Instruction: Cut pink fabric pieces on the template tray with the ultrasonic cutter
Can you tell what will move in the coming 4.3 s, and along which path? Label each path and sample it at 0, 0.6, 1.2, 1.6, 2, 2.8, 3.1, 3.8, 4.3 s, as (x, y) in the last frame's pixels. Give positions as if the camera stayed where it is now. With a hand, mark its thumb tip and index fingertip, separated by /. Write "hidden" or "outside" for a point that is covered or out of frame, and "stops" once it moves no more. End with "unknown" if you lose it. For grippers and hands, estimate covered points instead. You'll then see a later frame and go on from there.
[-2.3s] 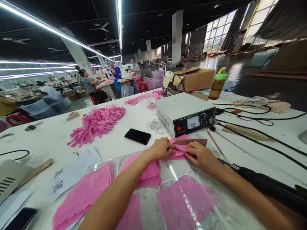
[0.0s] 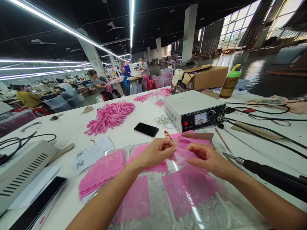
sheer pink fabric piece: (182, 153) (186, 168) (199, 178) (188, 184) (187, 185) (188, 188) stops
sheer pink fabric piece: hidden hidden hidden hidden hidden hidden (183, 146) (184, 143) (187, 138)
left hand: (177, 149)/(175, 154) (187, 180)/(183, 182) (200, 199)/(192, 199) (175, 175)/(168, 180) (169, 175)/(169, 173) (167, 179)/(168, 180) (171, 158)/(178, 158) (177, 148)/(183, 141) (184, 130)/(186, 134)
right hand: (185, 157)/(185, 159) (182, 155)/(187, 160) (196, 155)/(203, 164) (198, 164)/(211, 179) (203, 172)/(218, 188) (206, 178)/(220, 190) (198, 151)/(192, 152) (190, 141)/(188, 145) (191, 132)/(190, 134)

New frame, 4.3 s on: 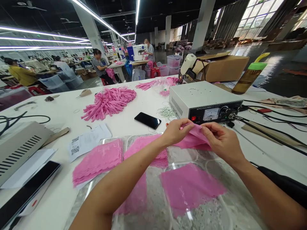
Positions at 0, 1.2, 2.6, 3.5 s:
sheer pink fabric piece: (196, 135) (126, 196) (120, 196) (119, 189)
left hand: (193, 125)/(194, 130) (104, 196)/(104, 209) (103, 194)/(112, 187) (108, 169)/(116, 162)
right hand: (202, 128)/(199, 130) (136, 176)/(136, 180) (138, 203)/(130, 216) (139, 170)/(130, 171)

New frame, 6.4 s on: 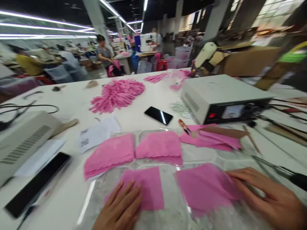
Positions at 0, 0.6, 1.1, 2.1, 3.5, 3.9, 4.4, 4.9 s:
sheer pink fabric piece: hidden (225, 183) (221, 185) (240, 174) (241, 174) (244, 178) (235, 177) (231, 174)
sheer pink fabric piece: (141, 188) (156, 171) stops
left hand: (138, 211)/(145, 197) (199, 211)/(203, 202) (197, 212)/(205, 210) (236, 201)/(251, 198) (242, 204)/(257, 199) (226, 193)/(245, 189) (242, 207)/(251, 201) (242, 208)/(253, 202)

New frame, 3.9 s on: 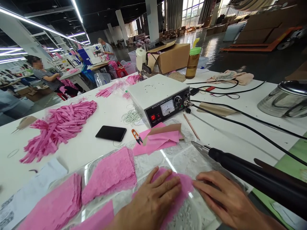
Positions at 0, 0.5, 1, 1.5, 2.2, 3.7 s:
left hand: (170, 200)/(182, 187) (181, 208)/(188, 195) (180, 210)/(188, 196) (176, 215)/(182, 203) (175, 211)/(183, 199) (175, 209)/(182, 197)
right hand: (206, 189)/(194, 185) (203, 186)/(195, 184) (196, 181)/(198, 187) (195, 182)/(197, 186) (202, 178)/(203, 184) (206, 187)/(197, 185)

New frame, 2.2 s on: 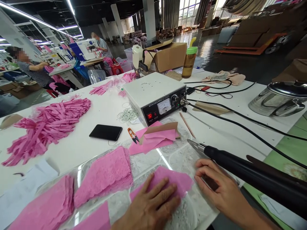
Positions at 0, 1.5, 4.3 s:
sheer pink fabric piece: (164, 181) (164, 182) (165, 194)
left hand: (171, 210)/(180, 197) (171, 208)/(179, 195) (174, 195)/(189, 186)
right hand: (198, 176)/(199, 182) (202, 184)/(193, 183) (271, 172)/(244, 166)

